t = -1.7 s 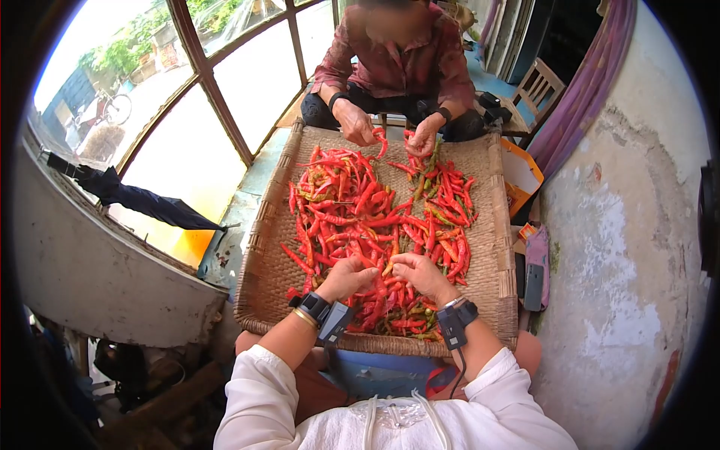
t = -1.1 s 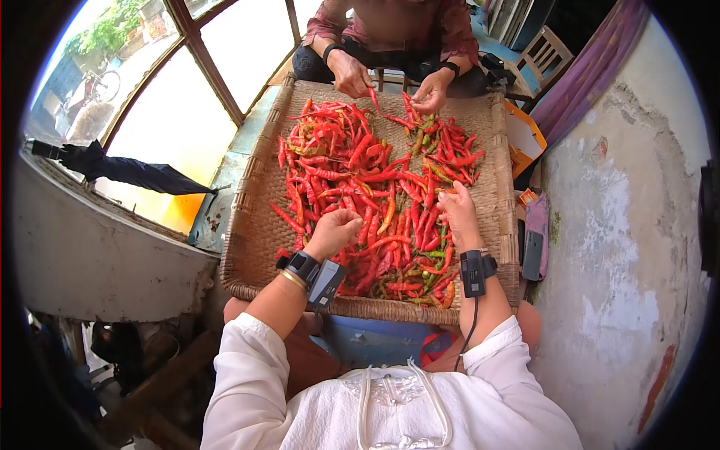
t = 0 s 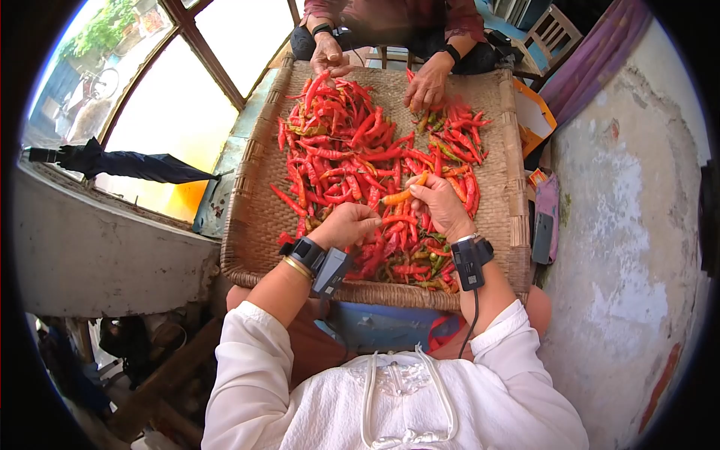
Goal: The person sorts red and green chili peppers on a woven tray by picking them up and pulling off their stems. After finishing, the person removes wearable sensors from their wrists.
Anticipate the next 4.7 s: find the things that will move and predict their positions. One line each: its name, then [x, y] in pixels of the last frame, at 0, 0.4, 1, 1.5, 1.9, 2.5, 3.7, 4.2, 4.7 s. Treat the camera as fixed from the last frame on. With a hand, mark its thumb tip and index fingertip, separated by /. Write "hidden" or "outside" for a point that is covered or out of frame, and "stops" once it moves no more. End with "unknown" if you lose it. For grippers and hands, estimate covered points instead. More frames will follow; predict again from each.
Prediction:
orange chili pepper: [405, 192] [471, 140] stops
orange-red chili pepper: hidden hidden hidden hidden hidden hidden hidden [432, 258] [430, 239]
left hand: [380, 225]/[377, 229] [368, 212]/[367, 202] [385, 228]/[387, 223] [376, 225]/[375, 224] [378, 220]/[379, 217] [356, 212]/[351, 210] [383, 247]/[376, 249] [432, 236]/[427, 247] [435, 216]/[431, 235]
right hand: [416, 185]/[412, 183] [386, 203]/[386, 193] [397, 201]/[395, 196] [410, 202]/[413, 197] [403, 223]/[405, 217] [402, 211]/[402, 204] [443, 223]/[440, 226] [445, 234]/[432, 225] [442, 236]/[438, 217]

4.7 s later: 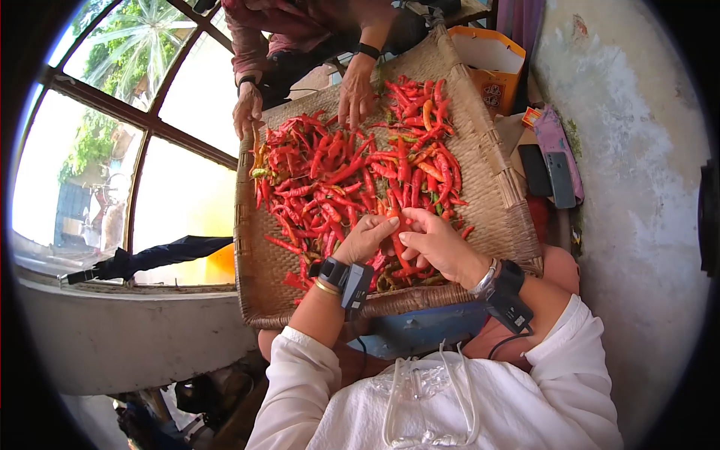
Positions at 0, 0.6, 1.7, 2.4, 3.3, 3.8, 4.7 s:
left hand: [395, 216]/[401, 236] [396, 207]/[394, 221] [409, 152]/[416, 152] [395, 162]/[401, 163] [417, 195]/[413, 188] [411, 196]/[408, 185] [345, 211]/[333, 198]
right hand: [402, 236]/[403, 215] [391, 271]/[385, 272] [396, 225]/[400, 239] [408, 242]/[407, 215] [396, 255]/[395, 215] [422, 199]/[417, 199] [414, 188]/[408, 188]

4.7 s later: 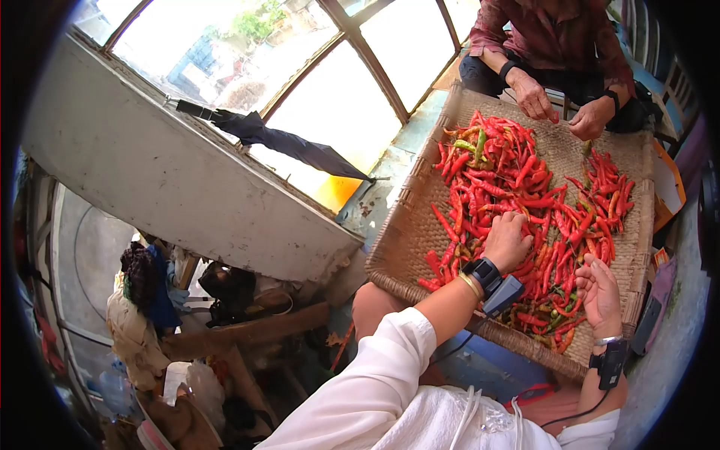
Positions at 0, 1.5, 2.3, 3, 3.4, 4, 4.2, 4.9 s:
long red chili pepper: hidden hidden [568, 293] [568, 293] [560, 308] [573, 280] [571, 284] hidden
left hand: [528, 237]/[525, 219] [532, 246]/[528, 236] [547, 248]/[551, 242] [545, 241]/[545, 238] [544, 270]/[543, 261] [542, 272]/[541, 264] [549, 277]/[549, 273] [551, 288]/[552, 281]
right hand: [596, 262]/[589, 258] [572, 280]/[565, 277] [622, 250]/[607, 247] [571, 282]/[566, 283] [565, 305]/[557, 297] [574, 273]/[576, 274] [571, 276]/[572, 279] [571, 275]/[571, 270]

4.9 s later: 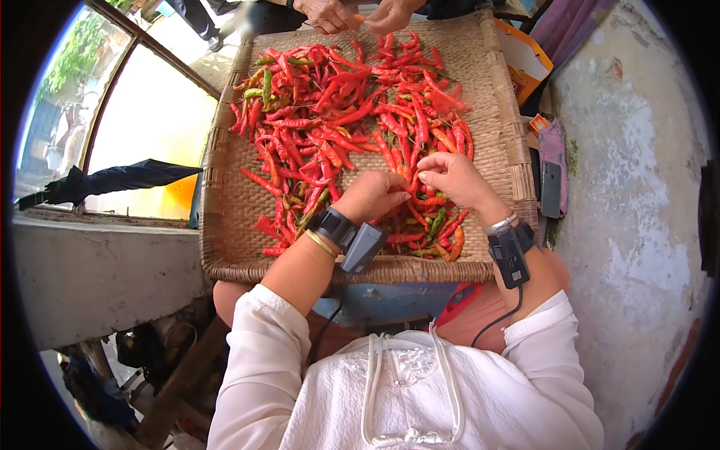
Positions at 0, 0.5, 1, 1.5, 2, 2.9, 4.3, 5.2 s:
small red chili pepper: hidden [416, 197] [400, 180] hidden hidden hidden hidden hidden
red chili pepper: hidden hidden hidden [406, 191] [416, 176] hidden hidden hidden
light green chili pepper: [267, 85] [267, 85] [267, 85] [267, 85] [267, 85] [267, 85] hidden [327, 116]
left hand: [405, 198]/[403, 190] [382, 147]/[382, 161] [401, 165]/[400, 175] [392, 155]/[392, 164] [407, 198]/[414, 188] [400, 180]/[391, 184] [314, 97]/[284, 67] [346, 153]/[365, 130]
right hand: [420, 175]/[419, 170] [422, 205]/[423, 208] [404, 188]/[407, 192] [406, 199]/[409, 205] [420, 168]/[417, 167] [414, 178]/[412, 174] [424, 159]/[417, 158] [421, 163]/[414, 161]

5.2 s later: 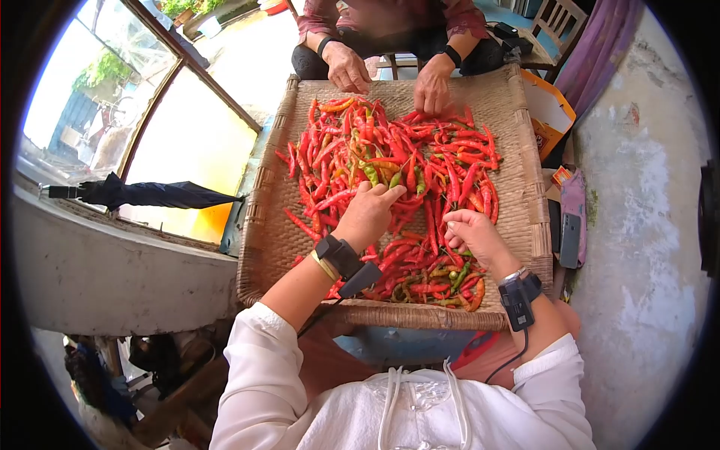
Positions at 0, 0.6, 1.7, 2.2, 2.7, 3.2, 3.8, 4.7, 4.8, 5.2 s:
long red chili pepper: hidden hidden hidden hidden hidden [407, 239] [466, 189] hidden hidden hidden
plump red chili pepper: hidden hidden hidden hidden hidden hidden hidden [427, 246] [429, 250] [437, 262]
left hand: [385, 209]/[403, 189] [397, 216]/[399, 200] [348, 191]/[347, 178] [415, 246]/[416, 241] [376, 231]/[379, 222] [392, 240]/[391, 235] [397, 243]/[394, 239] [422, 256]/[409, 255] [425, 263]/[414, 259] [418, 274]/[415, 269]
right hand: [451, 223]/[445, 219] [447, 228]/[442, 225] [455, 218]/[447, 217] [430, 252]/[422, 236] [487, 193]/[482, 190] [434, 243]/[428, 245] [500, 183]/[491, 183] [435, 236]/[429, 243] [434, 238]/[428, 248] [438, 248]/[438, 251]

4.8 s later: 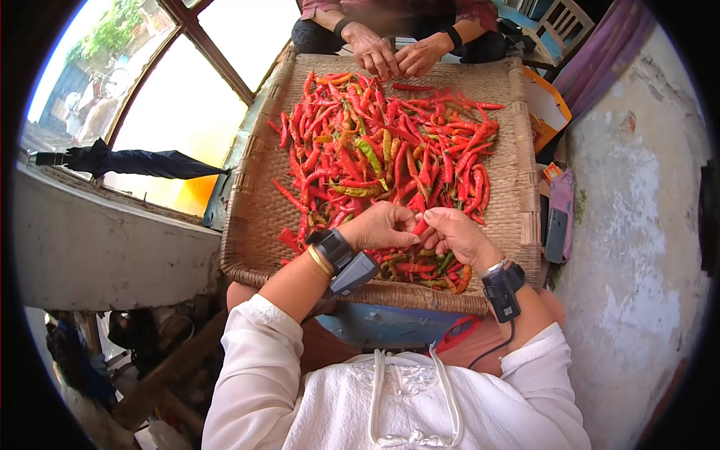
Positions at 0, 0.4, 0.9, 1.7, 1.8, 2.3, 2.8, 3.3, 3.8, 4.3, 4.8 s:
plump red chili pepper: [421, 227] [428, 240] [460, 154] hidden hidden hidden hidden hidden hidden hidden hidden
yellow-green chili pepper: [354, 191] [354, 191] [372, 203] [409, 229] [411, 225] [458, 150] stops
left hand: [416, 240]/[405, 236] [407, 251]/[405, 247] [357, 190]/[357, 181] [396, 234]/[396, 235] [397, 231]/[395, 231] [380, 226]/[376, 215] [395, 215]/[393, 215] [384, 207]/[380, 208] [390, 196]/[389, 201] [369, 175]/[368, 170] [393, 199]/[394, 177]
right hand: [427, 215]/[420, 225] [430, 225]/[430, 229] [477, 166]/[468, 160] [420, 232]/[412, 227] [424, 226]/[416, 221] [450, 194]/[441, 190] [420, 220]/[416, 228] [445, 196]/[440, 201] [450, 192]/[445, 181] [490, 168]/[483, 160] [438, 203]/[431, 201]

